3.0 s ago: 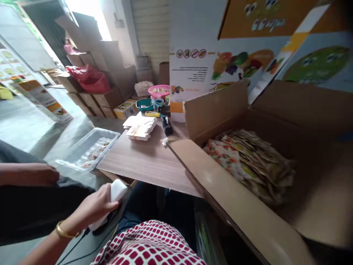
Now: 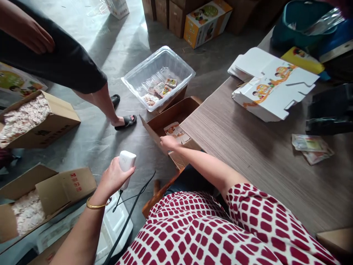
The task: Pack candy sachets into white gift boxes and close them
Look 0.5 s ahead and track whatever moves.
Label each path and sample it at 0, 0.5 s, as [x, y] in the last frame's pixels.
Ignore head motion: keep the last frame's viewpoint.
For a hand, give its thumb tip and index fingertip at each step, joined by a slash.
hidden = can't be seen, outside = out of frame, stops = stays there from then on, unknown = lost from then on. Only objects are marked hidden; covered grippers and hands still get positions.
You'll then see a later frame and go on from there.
white power bank with black cable: [126, 166] [104, 171]
open, mostly empty brown cardboard box: [172, 132] [165, 142]
bundle of flat white and orange gift boxes: [177, 133] [176, 143]
left hand: [134, 166]/[124, 162] [116, 168]/[100, 165]
right hand: [163, 141]/[163, 143] [148, 161]/[147, 162]

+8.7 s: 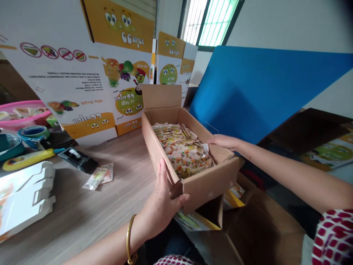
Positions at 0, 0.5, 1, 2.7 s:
brown cardboard candy carton with red lettering: [186, 155] [190, 151] [177, 139] [154, 168]
heap of colourful candy sachets: [181, 147] [181, 146] [178, 141] [129, 173]
left hand: [185, 192]/[161, 158] [173, 186]/[169, 166] [165, 186]/[156, 173] [166, 191]/[162, 182]
right hand: [203, 144]/[204, 145] [212, 142]/[211, 143] [191, 122]/[199, 123] [149, 214]/[134, 209]

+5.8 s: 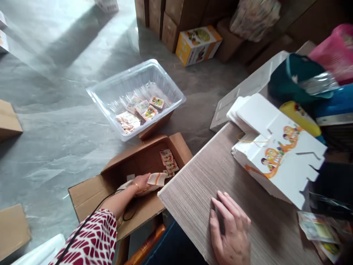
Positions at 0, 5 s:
right hand: [213, 213]/[212, 199] [177, 176]/[171, 169]

